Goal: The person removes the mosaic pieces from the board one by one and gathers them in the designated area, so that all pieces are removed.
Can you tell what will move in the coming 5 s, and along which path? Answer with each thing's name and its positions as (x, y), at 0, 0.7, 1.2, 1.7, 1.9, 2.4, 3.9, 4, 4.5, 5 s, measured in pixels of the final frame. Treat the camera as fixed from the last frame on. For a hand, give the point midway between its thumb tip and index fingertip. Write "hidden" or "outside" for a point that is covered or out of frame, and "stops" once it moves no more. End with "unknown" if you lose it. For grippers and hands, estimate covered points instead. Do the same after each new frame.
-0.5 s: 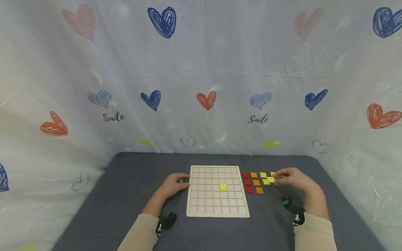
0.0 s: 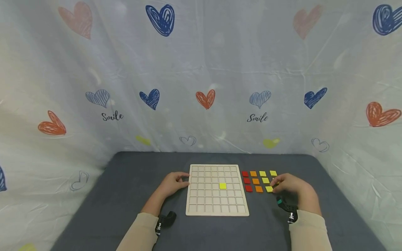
yellow square mosaic tile: (223, 185) (223, 185) (223, 185) (223, 185) (223, 185) (222, 186) (223, 183) (224, 180) (234, 170) (250, 166)
right hand: (271, 189) (268, 177) (252, 169) (237, 173) (229, 178) (222, 187) (223, 184) (224, 182) (235, 171) (251, 167)

